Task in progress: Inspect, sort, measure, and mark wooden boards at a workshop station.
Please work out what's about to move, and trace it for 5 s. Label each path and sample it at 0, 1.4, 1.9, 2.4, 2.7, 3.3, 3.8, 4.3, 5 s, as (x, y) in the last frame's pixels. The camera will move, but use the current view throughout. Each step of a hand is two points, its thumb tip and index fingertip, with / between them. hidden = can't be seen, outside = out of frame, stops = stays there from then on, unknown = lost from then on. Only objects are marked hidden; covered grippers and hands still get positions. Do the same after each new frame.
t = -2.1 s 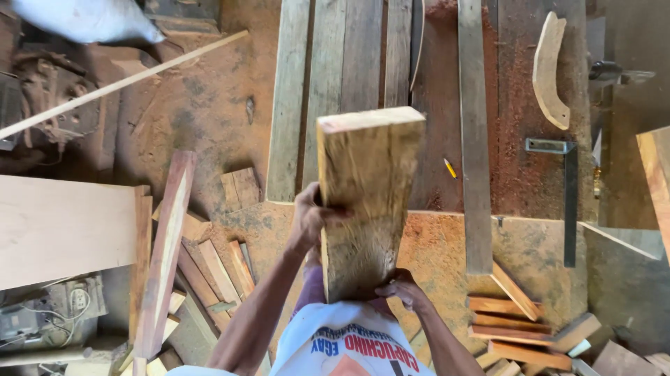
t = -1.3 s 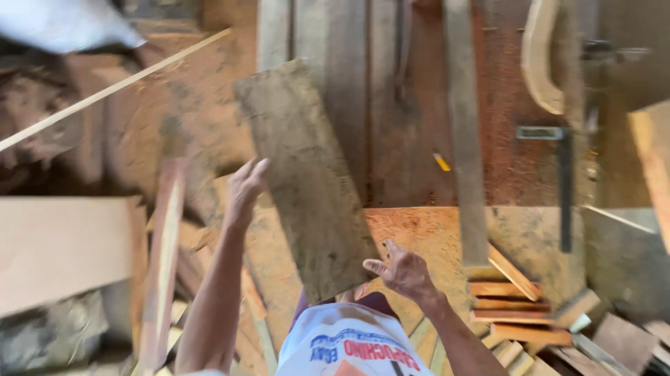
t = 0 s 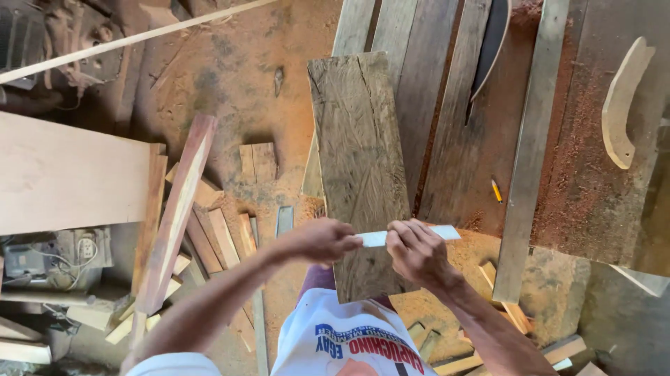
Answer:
metal try square: (361, 240) (285, 73) (286, 78) (288, 82) (287, 84) (315, 151) (575, 217) stops
left hand: (362, 243)/(354, 248) (295, 83)/(293, 89) (296, 86)/(291, 93) (300, 90)/(292, 93) (296, 90)/(289, 94) (324, 180)/(326, 178) (325, 221)/(317, 217) (336, 226)/(346, 218) (337, 238)/(337, 219)
right hand: (391, 240)/(392, 236) (419, 266)/(430, 260) (417, 267)/(430, 260) (418, 268)/(431, 263) (416, 264)/(428, 260) (393, 265)/(409, 248) (579, 239)/(566, 247) (589, 244)/(592, 244) (401, 284)/(405, 264)

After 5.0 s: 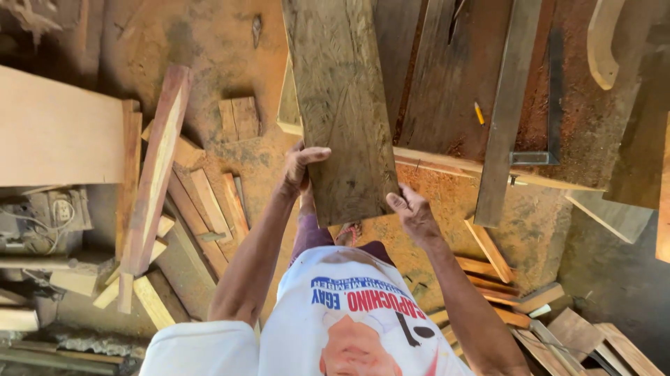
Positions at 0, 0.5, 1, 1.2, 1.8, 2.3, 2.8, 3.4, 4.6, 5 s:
thick weathered wooden board: (341, 96) (316, 102) (300, 122) (295, 141) (341, 73) (352, 51) (335, 29) (313, 17) (329, 48) (329, 48)
long flat wooden straightedge: (511, 89) (511, 89) (511, 89) (511, 89) (511, 89) (511, 89) (511, 89) (511, 89) (462, 78) (372, 73)
left hand: (324, 152)/(324, 139) (281, 151)/(291, 148) (272, 181)/(254, 144) (238, 201)/(232, 169) (333, 103)/(287, 39) (307, 137)/(311, 139) (271, 57)/(297, 58) (236, 14)/(272, 21) (309, 102)/(293, 83) (377, 68)/(359, 26)
right hand: (389, 194)/(392, 182) (356, 219)/(350, 214) (342, 185)/(339, 148) (347, 140)/(303, 78) (375, 111)/(384, 104) (414, 87)/(400, 122) (398, 226)/(394, 238) (405, 234)/(402, 241) (437, 215)/(433, 216) (378, 211)/(378, 209)

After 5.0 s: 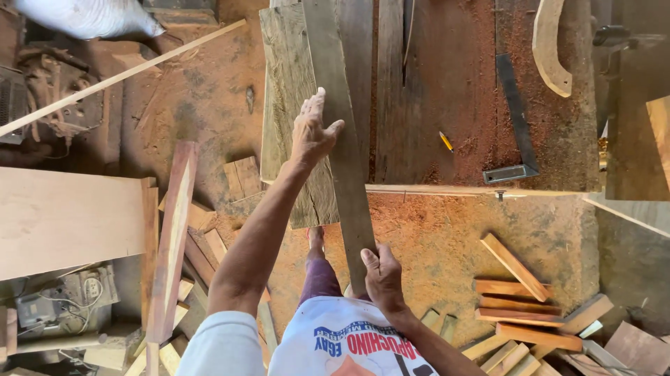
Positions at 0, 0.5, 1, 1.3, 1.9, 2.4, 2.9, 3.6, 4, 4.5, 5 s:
short yellow pencil: (445, 141) (445, 141) (445, 141) (445, 141) (445, 141) (452, 137) (349, 14) (349, 104) (375, 237) (368, 204) (369, 233)
left hand: (342, 121)/(319, 90) (343, 126)/(328, 100) (343, 126)/(327, 99) (341, 126)/(325, 100) (339, 134)/(325, 101) (346, 166)/(329, 98) (343, 164)/(325, 101) (336, 163)/(323, 101) (343, 159)/(326, 94) (344, 157)/(326, 95) (343, 158)/(328, 114)
right hand: (365, 251)/(367, 249) (363, 248)/(364, 246) (360, 248)/(362, 248) (361, 248)/(364, 251) (371, 240)/(371, 241) (457, 145)/(460, 143) (353, 15)/(354, 19) (364, 112)/(359, 116) (383, 240)/(375, 250) (371, 210)/(371, 200) (370, 239)/(368, 245)

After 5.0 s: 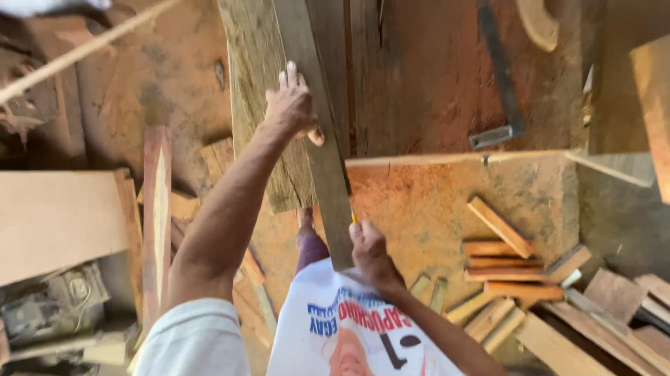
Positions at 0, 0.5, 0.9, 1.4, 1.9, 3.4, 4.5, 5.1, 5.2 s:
thick weathered wooden board: (267, 81) (267, 81) (278, 88) (281, 90) (285, 79) (355, 142) (354, 141) (354, 136) (353, 134)
long flat wooden straightedge: (317, 104) (495, 49) (487, 51) stops
short yellow pencil: (354, 217) (513, 172) (525, 127) (537, 124) stops
left hand: (320, 141)/(298, 94) (254, 174)/(260, 178) (273, 177)/(273, 180) (278, 172)/(270, 171) (282, 166)/(270, 163) (332, 219)/(318, 200) (330, 219)/(317, 203) (330, 214)/(314, 198) (331, 212)/(315, 196)
right hand: (355, 224)/(354, 229) (508, 178)/(510, 181) (513, 125)/(514, 131) (457, 138)/(446, 142) (345, 141)/(342, 150) (395, 232)/(397, 213) (393, 233)/(397, 215) (394, 228)/(397, 210) (393, 227)/(397, 208)

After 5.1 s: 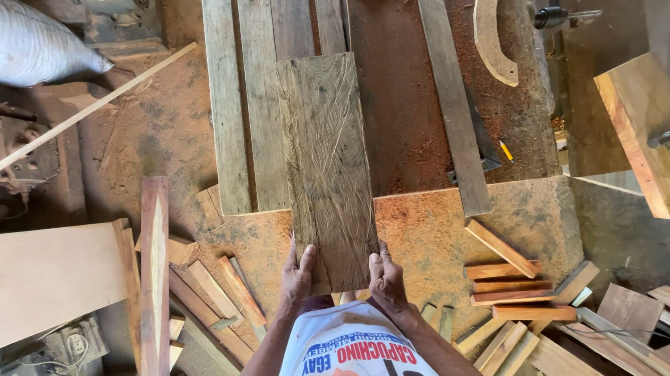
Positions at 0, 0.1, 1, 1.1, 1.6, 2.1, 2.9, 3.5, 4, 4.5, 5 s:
thick weathered wooden board: (329, 171) (328, 169) (326, 157) (325, 156) (322, 150) (321, 146) (318, 137) (316, 132) (315, 125) (313, 119) (314, 113)
left hand: (311, 248)/(296, 233) (311, 246)/(297, 231) (307, 234)/(295, 221) (308, 232)/(296, 218) (292, 184)/(279, 172) (295, 139)/(276, 118) (293, 128)/(272, 107) (290, 122)/(270, 101) (291, 118)/(270, 96) (289, 114)/(268, 93) (290, 104)/(270, 84)
right hand: (375, 257)/(377, 238) (374, 255)/(377, 236) (369, 243)/(376, 224) (370, 242)/(375, 223) (370, 233)/(373, 216) (369, 228)/(374, 212) (366, 221)/(370, 205) (365, 214)/(369, 199) (362, 206)/(366, 190) (362, 202)/(365, 188) (364, 194)/(367, 180)

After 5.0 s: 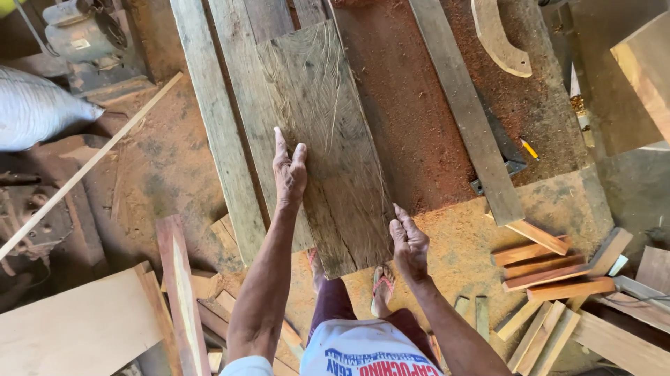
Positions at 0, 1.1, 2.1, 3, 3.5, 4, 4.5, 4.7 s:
thick weathered wooden board: (327, 148) (322, 140) (315, 129) (311, 123) (311, 119) (309, 113) (313, 108) (313, 100)
left hand: (301, 145)/(274, 126) (298, 136)/(271, 116) (292, 126)/(265, 108) (286, 120)/(259, 101) (285, 114)/(259, 95) (284, 110)/(257, 91) (287, 102)/(257, 84) (363, 215)/(332, 147)
right hand: (395, 222)/(395, 207) (394, 214)/(394, 198) (388, 203)/(388, 188) (382, 196)/(382, 181) (380, 194)/(380, 179) (379, 188)/(379, 174) (381, 181)/(380, 168) (380, 173)/(380, 159)

